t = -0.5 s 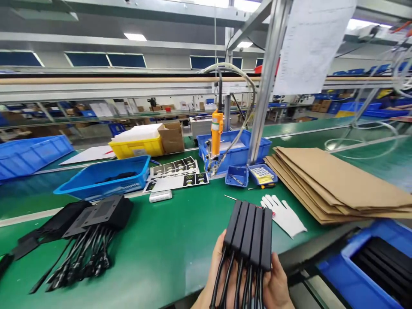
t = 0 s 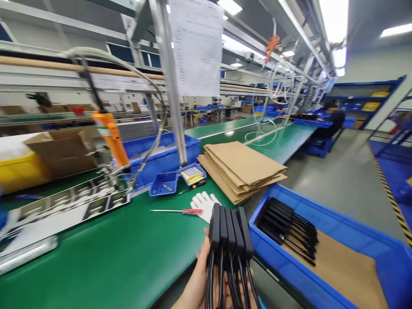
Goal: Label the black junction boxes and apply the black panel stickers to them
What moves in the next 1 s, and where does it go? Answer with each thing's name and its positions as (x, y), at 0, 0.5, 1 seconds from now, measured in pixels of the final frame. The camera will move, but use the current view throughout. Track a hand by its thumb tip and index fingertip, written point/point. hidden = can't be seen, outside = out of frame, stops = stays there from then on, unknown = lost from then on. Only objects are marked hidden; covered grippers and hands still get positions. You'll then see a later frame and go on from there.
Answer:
bunch of labelled black junction boxes with cables: (230, 232) (325, 216) (302, 251)
left hand: (217, 236)/(254, 263) (266, 228)/(271, 230) (280, 226)/(299, 227)

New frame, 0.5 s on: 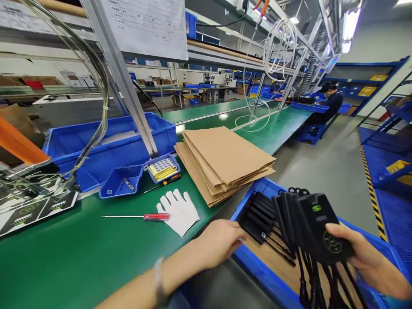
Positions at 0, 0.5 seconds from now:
bunch of labelled black junction boxes with cables: (312, 226) (281, 255)
left hand: (239, 244)/(245, 245) (260, 226)/(281, 227)
right hand: (325, 216)/(305, 221) (294, 278)/(283, 239)

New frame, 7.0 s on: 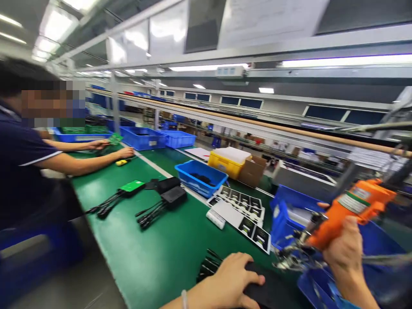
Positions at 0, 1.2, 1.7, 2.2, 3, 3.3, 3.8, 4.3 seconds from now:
orange electric screwdriver: (346, 211) (406, 214) (365, 236) (381, 250) (337, 224) (346, 238) (346, 192) (315, 204)
right hand: (360, 210)/(328, 203) (400, 219)/(350, 206) (360, 237)/(331, 224) (370, 254)/(342, 233) (304, 227)/(305, 228) (296, 240)/(305, 231) (342, 200)/(313, 192) (310, 208)/(292, 205)

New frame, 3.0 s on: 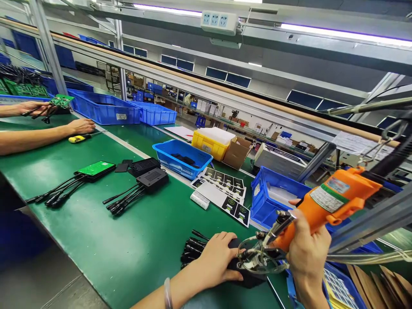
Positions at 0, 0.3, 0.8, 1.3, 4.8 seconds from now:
orange electric screwdriver: (323, 206) (331, 220) (337, 176) (302, 187) (381, 209)
black junction box with cables: (243, 256) (244, 255) (244, 258) (245, 261) (222, 225)
left hand: (243, 287)/(244, 255) (243, 288)/(245, 255) (238, 287)/(244, 253) (232, 298)/(245, 251) (215, 228)/(223, 218)
right hand: (292, 210)/(290, 210) (284, 223)/(291, 213) (334, 184)/(303, 176) (298, 192)/(278, 188) (386, 216)/(345, 197)

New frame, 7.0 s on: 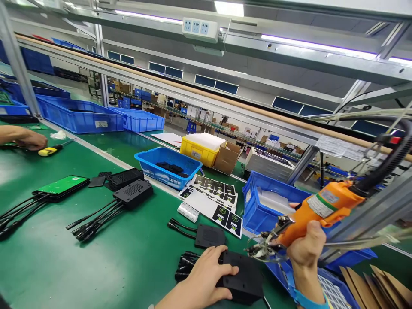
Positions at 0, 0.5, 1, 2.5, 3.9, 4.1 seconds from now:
orange electric screwdriver: (318, 211) (304, 198) (290, 200) (347, 219) hidden hidden
right hand: (312, 216)/(292, 204) (304, 202)/(282, 193) (285, 207)/(270, 201) (335, 228)/(304, 206) unknown

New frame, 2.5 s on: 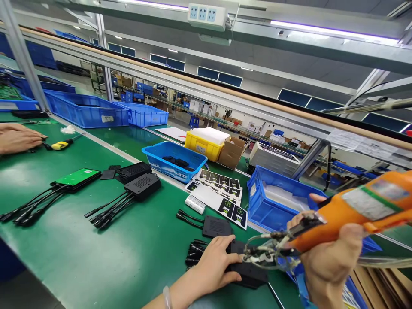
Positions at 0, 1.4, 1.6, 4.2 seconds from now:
orange electric screwdriver: (357, 210) hidden hidden (347, 222)
black junction box with cables: (247, 261) hidden hidden (218, 221)

